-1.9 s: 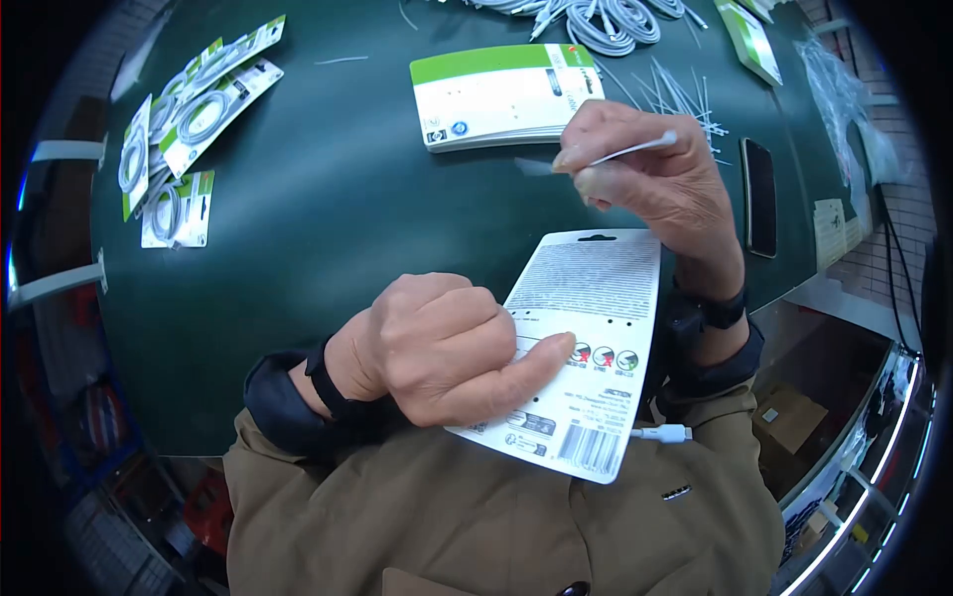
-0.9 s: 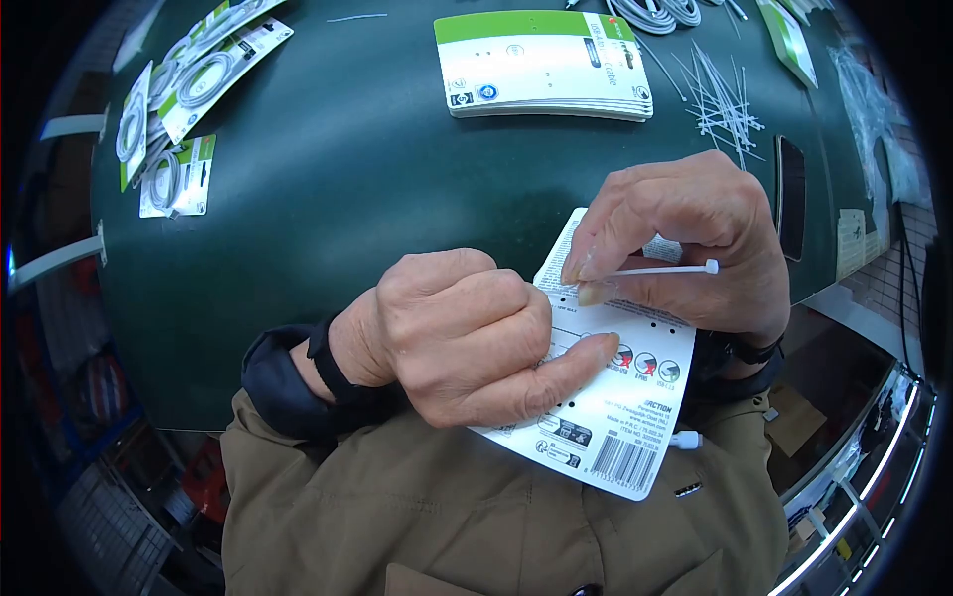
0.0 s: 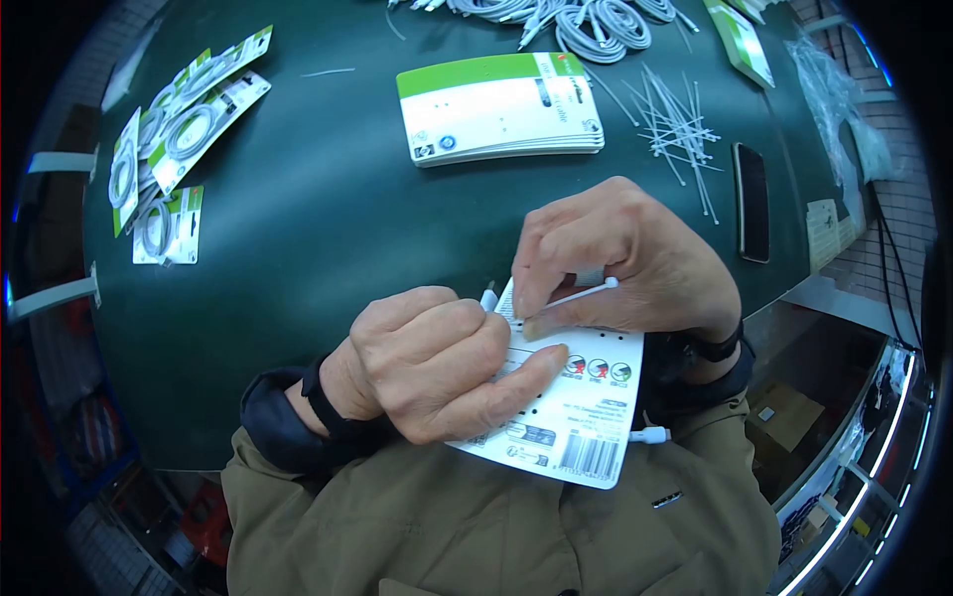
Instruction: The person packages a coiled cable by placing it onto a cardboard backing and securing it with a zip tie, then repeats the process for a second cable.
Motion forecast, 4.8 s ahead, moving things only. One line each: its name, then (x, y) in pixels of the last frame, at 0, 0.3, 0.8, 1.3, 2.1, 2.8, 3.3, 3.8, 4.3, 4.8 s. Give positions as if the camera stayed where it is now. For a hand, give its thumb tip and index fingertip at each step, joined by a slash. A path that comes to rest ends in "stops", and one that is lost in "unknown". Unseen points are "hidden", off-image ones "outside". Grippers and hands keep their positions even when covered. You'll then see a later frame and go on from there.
green and white backing card: (558, 372) (560, 360) (554, 336) (432, 45) (469, 70) (463, 92) (471, 92) (479, 88) (481, 96) (497, 96)
coiled white cable: (649, 435) (652, 419) (655, 398) (402, 57) (461, 82) (459, 91) (466, 95) (479, 97) (486, 99) (508, 97)
white zip tie: (569, 298) (560, 277) (558, 242) hidden hidden hidden hidden hidden (485, 185) (491, 178)
left hand: (530, 371)/(558, 349) (520, 350)/(546, 327) (525, 326)/(557, 301) (387, 68)/(396, 75) (447, 82)/(452, 95) (454, 97)/(455, 103) (458, 103)/(460, 102) (471, 106)/(468, 94) (476, 111)/(481, 109) (485, 117)/(486, 107)
right hand: (542, 332)/(537, 316) (542, 314)/(531, 302) (543, 298)/(532, 281) (547, 169)/(570, 127) (507, 153)/(511, 139) (513, 165)/(526, 141) (494, 180)/(489, 168) (496, 183)/(502, 172) (497, 181)/(499, 170) (508, 173)/(503, 162)

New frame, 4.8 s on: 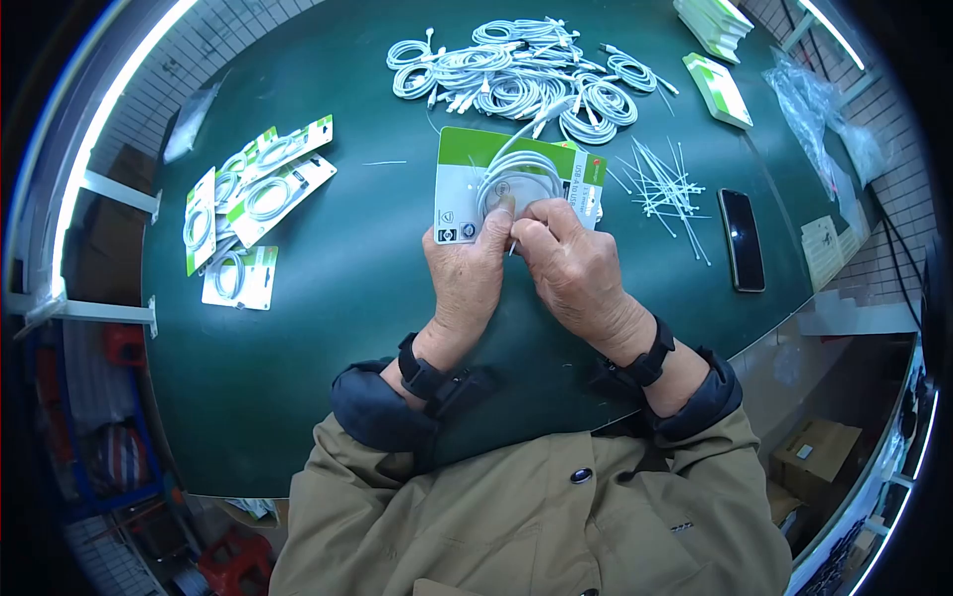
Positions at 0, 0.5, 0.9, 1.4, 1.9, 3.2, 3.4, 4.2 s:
white zip tie: (514, 246) (520, 260) (527, 266) (536, 279) (534, 285) (550, 196) (542, 205) (542, 252)
left hand: (506, 202)/(507, 195) (508, 198)/(499, 181) (506, 197)/(485, 169) (505, 189)/(501, 181) (508, 192)/(492, 175) (521, 210)/(525, 200) (527, 218)/(527, 203) (519, 206)/(521, 193)
right hand: (526, 241)/(521, 234) (528, 255)/(527, 239) (530, 258)/(532, 247) (531, 266)/(534, 259) (525, 287)/(535, 278) (554, 210)/(544, 198) (554, 226)/(536, 207) (552, 238)/(544, 229)

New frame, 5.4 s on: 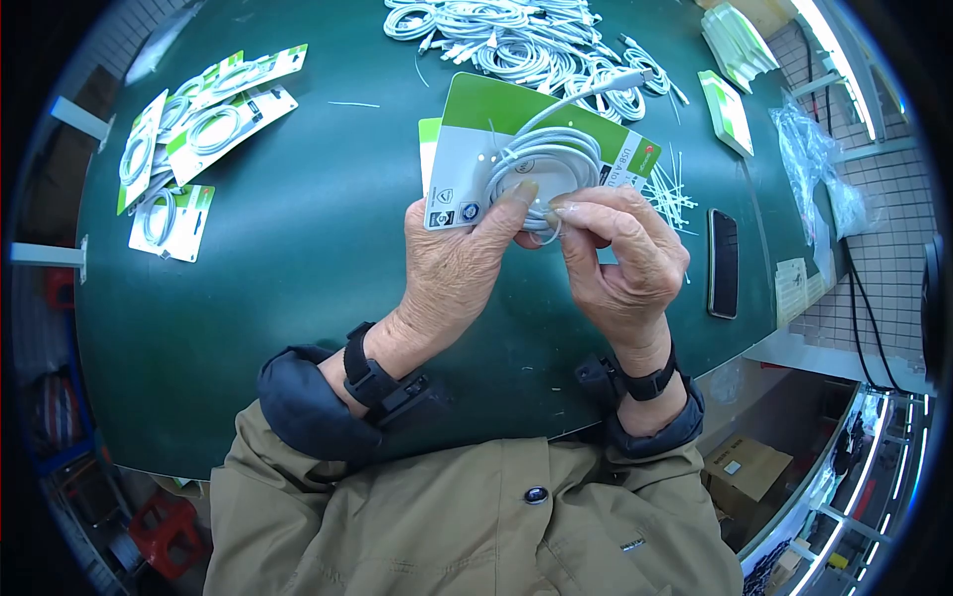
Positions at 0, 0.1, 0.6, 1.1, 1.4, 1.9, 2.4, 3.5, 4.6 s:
green and white backing card: (536, 159) (536, 156) (534, 153) (536, 154) (535, 155) (534, 156) (533, 161) (533, 162) (585, 217)
coiled white cable: (545, 174) (545, 173) (547, 173) (545, 174) (544, 175) (544, 176) (545, 175) (536, 176) (581, 229)
white zip tie: (546, 238) (548, 239) (553, 240) (551, 240) (549, 240) (549, 241) (539, 240) (529, 213) (568, 260)
left hand: (527, 191)/(528, 171) (529, 189)/(530, 169) (530, 186)/(529, 168) (530, 190)/(529, 172) (529, 188)/(528, 172) (530, 191)/(528, 174) (530, 197)/(532, 181) (517, 183)/(522, 170) (559, 235)/(565, 192)
right hand: (559, 220)/(564, 210) (559, 219)/(567, 211) (560, 220)/(575, 213) (560, 215)/(571, 212) (558, 216)/(569, 212) (559, 216)/(569, 210) (551, 217)/(553, 210) (595, 196)/(603, 181) (603, 264)/(588, 231)

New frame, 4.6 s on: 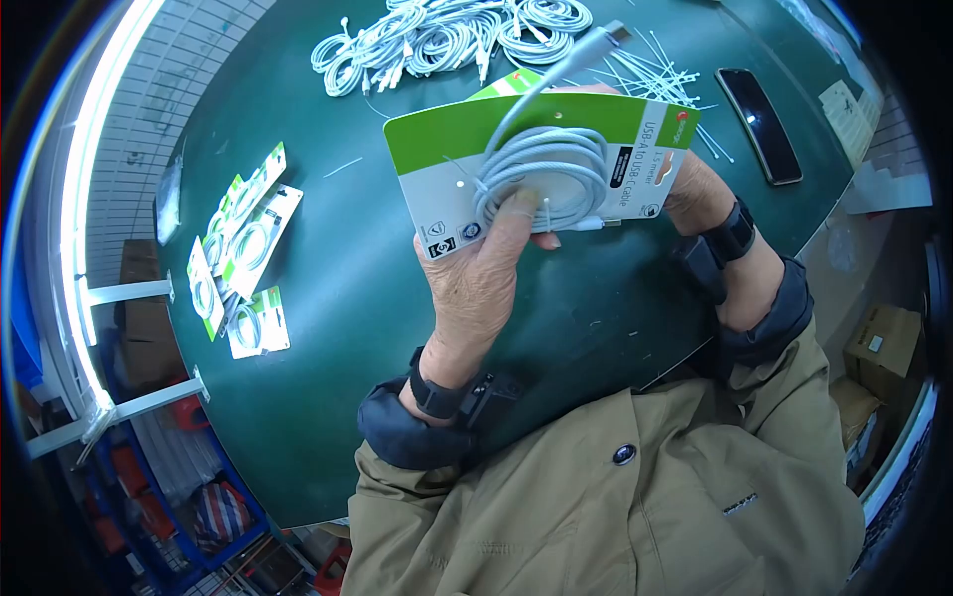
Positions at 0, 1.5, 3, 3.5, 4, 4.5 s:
green and white backing card: (539, 164) (464, 191) (488, 207) stops
coiled white cable: (542, 177) (458, 200) (492, 229) stops
white zip tie: (546, 213) hidden hidden (474, 212) stops
left hand: (522, 196)/(507, 154) (469, 216)/(453, 189) (465, 227)/(471, 179) (484, 255)/(476, 230) (472, 252)/(469, 246) (465, 254)/(463, 245)
right hand: (607, 192)/(585, 165) (526, 160)/(510, 130) (508, 217)/(498, 191) (512, 219)/(524, 196) (513, 224)/(523, 204) (510, 202)/(518, 182)

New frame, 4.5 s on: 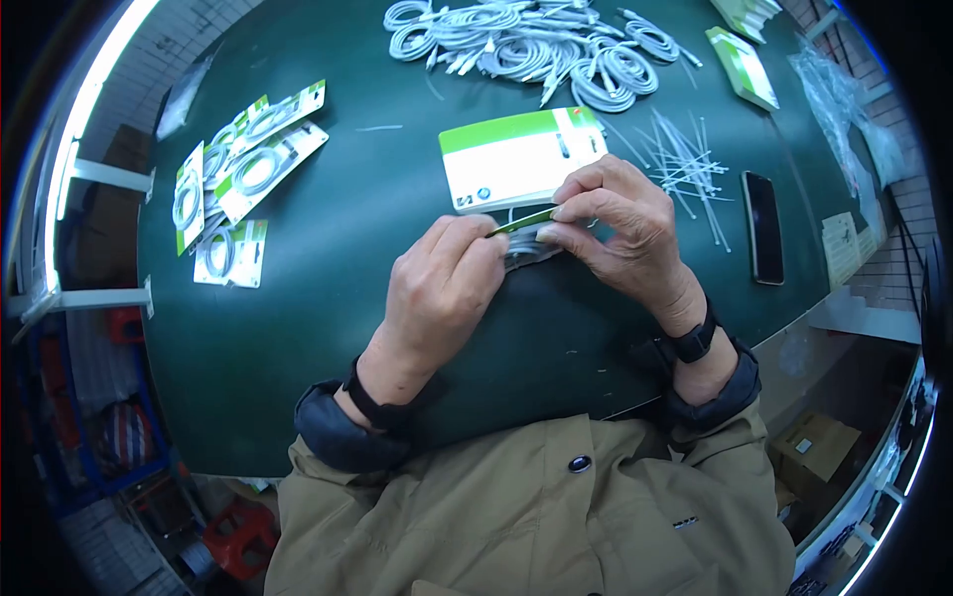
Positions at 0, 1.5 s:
green and white backing card: (524, 223) (593, 257)
coiled white cable: (527, 246) (572, 270)
white zip tie: (511, 216) (563, 227)
left hand: (488, 254)/(494, 245) (531, 272)/(541, 267)
right hand: (550, 223)/(566, 208) (638, 135)/(635, 138)

